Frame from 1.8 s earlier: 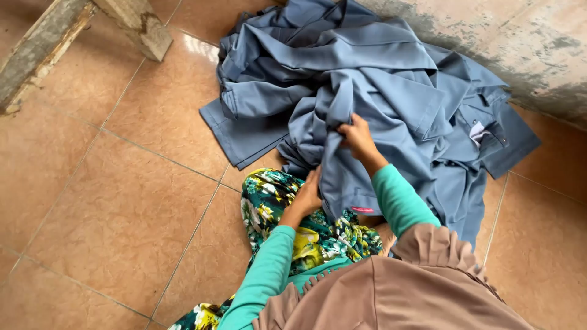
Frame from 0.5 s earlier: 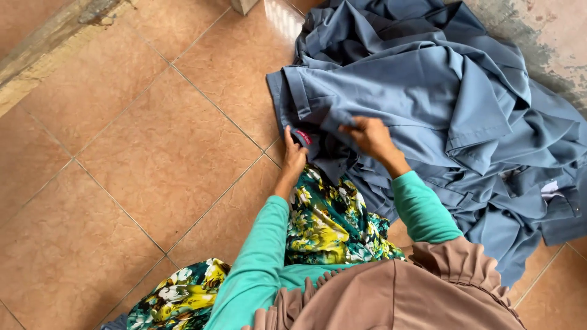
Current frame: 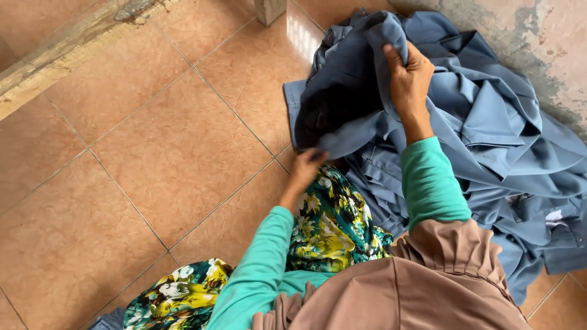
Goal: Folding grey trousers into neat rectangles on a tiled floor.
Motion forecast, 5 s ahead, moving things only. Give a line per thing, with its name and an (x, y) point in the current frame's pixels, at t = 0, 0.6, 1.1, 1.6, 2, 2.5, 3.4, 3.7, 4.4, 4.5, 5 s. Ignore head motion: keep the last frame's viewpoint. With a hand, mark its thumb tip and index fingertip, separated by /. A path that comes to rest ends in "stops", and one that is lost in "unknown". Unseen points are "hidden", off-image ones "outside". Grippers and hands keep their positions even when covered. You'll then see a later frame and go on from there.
grey trousers: (431, 124) (380, 143) (363, 153) (366, 144) (367, 147) (348, 155) (338, 153) (316, 163) (293, 174) (290, 177) (264, 191)
left hand: (330, 153)/(327, 151) (265, 147)/(258, 157) (251, 149)/(245, 156) (237, 160)/(234, 155) (263, 163)/(258, 160) (226, 163)/(232, 160) (199, 170)/(187, 178) (172, 175)/(160, 183) (116, 190)/(102, 197) (101, 196)/(85, 202) (115, 216)/(101, 224)
right hand: (390, 44)/(390, 56) (302, 115)/(299, 111) (287, 133)/(271, 132) (295, 94)/(278, 91) (278, 131)/(265, 129) (249, 175)/(240, 163) (312, 148)/(308, 150) (281, 168)/(286, 166) (253, 162)/(257, 163) (254, 161)/(251, 160) (227, 216)/(219, 212)

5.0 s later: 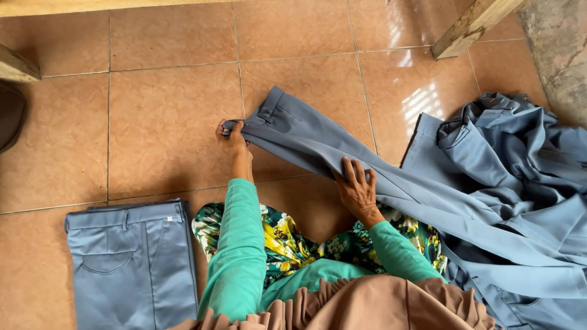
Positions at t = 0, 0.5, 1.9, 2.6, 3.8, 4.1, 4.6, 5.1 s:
grey trousers: (381, 179) (378, 174) (336, 170) (337, 172) (267, 153) (267, 144) (261, 149) (261, 147)
left hand: (243, 120)/(226, 120) (225, 120)/(210, 123) (298, 197)/(287, 204) (280, 167)/(277, 177) (242, 167)/(234, 180) (224, 142)/(227, 151) (223, 167)/(220, 177) (288, 185)/(283, 165)
right hand: (337, 179)/(334, 171) (337, 159)/(339, 157) (324, 196)/(330, 186) (344, 214)/(336, 194) (363, 176)/(375, 180) (360, 146)/(366, 142) (369, 162)/(374, 155) (356, 151)/(361, 138)

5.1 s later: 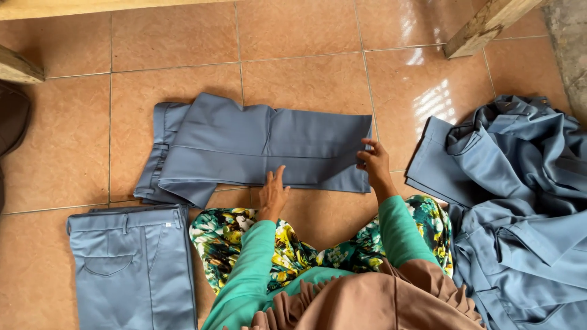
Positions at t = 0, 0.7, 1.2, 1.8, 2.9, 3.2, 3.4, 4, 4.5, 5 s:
grey trousers: (261, 148) (259, 150) (257, 148) (293, 154) (266, 151) (277, 150) (323, 148) (313, 146) (310, 150) (306, 159)
left hand: (288, 187)/(283, 166) (267, 188)/(266, 187) (264, 189)/(264, 183) (337, 194)/(343, 179) (275, 172)/(265, 153) (287, 179)/(284, 162) (333, 183)/(330, 164) (258, 153)/(256, 169) (265, 180)/(248, 176) (283, 188)/(277, 194)
right hand: (359, 153)/(364, 141) (364, 173)/(376, 169) (352, 169)/(363, 165) (427, 151)/(426, 142) (364, 169)/(377, 160) (381, 154)/(383, 157) (415, 139)/(420, 146) (299, 179)/(300, 173) (334, 204)/(335, 181) (347, 206)/(339, 178)

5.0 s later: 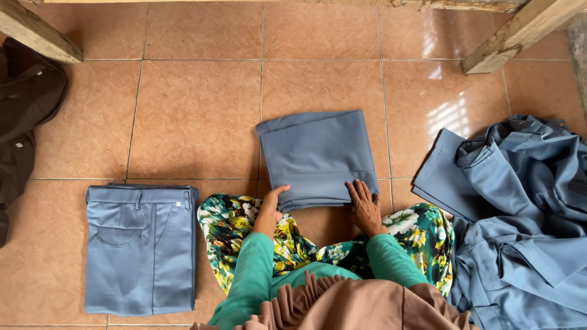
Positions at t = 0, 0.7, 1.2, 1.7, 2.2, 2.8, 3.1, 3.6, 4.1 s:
grey trousers: (317, 159) (306, 150) (313, 154) (311, 178) (305, 156) (105, 213) (155, 242) (154, 244) (142, 237)
left hand: (293, 184)/(286, 190) (327, 157)/(328, 148) (323, 193)/(315, 196) (314, 215)/(301, 221) (276, 190)/(271, 190) (87, 293)/(67, 289) (176, 294)/(159, 298) (175, 297)/(150, 311) (169, 230)/(142, 224)
right hand: (353, 210)/(348, 182) (324, 195)/(325, 191) (332, 187)/(335, 192) (351, 159)/(359, 166) (346, 130)/(351, 135) (134, 161)/(142, 141) (184, 212)/(198, 188) (193, 217)/(198, 179) (175, 218)/(157, 202)

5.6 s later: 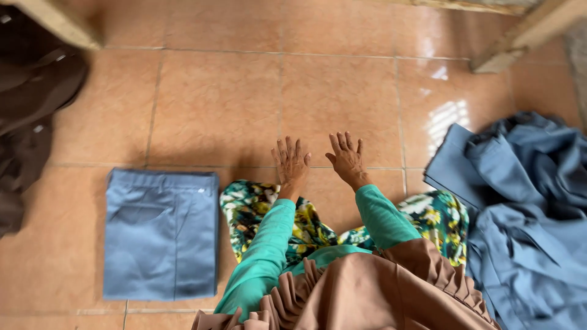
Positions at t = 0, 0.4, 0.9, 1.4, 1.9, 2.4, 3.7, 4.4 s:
grey trousers: hidden hidden (553, 303) (553, 303) outside (569, 238) (543, 224) (446, 180)
left hand: (310, 155)/(298, 141) (401, 156)/(394, 139) (497, 251)/(506, 234) (488, 259)/(488, 245) (525, 243)/(483, 233) (467, 171)/(463, 173) (443, 151)/(448, 149) (332, 126)/(337, 124)
right hand: (326, 155)/(331, 135) (417, 164)/(434, 150) (505, 244)/(529, 242) (581, 317)/outside (563, 226)/(552, 223) (545, 186)/(579, 169) (443, 162)/(446, 162) (421, 180)/(422, 180)

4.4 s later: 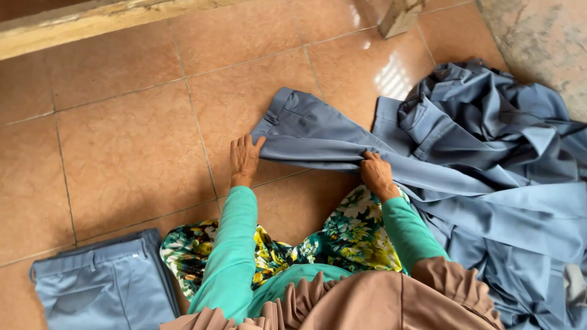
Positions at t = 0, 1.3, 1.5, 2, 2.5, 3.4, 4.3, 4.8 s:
grey trousers: (385, 160) (281, 163) (268, 167) (212, 172) (205, 173) (189, 172) (199, 180) (204, 176)
left hand: (256, 144)/(261, 140) (232, 160)/(243, 170) (194, 160)/(208, 169) (106, 186)/(130, 179) (196, 184)/(201, 190) (155, 164)/(159, 178) (158, 196)/(135, 203) (239, 211)/(238, 189)
right hand: (362, 167)/(363, 167) (302, 179)/(302, 180) (318, 171)/(318, 173) (307, 173)/(305, 172) (299, 186)/(289, 179) (306, 184)/(299, 172) (314, 193)/(322, 179) (313, 172)/(319, 170)

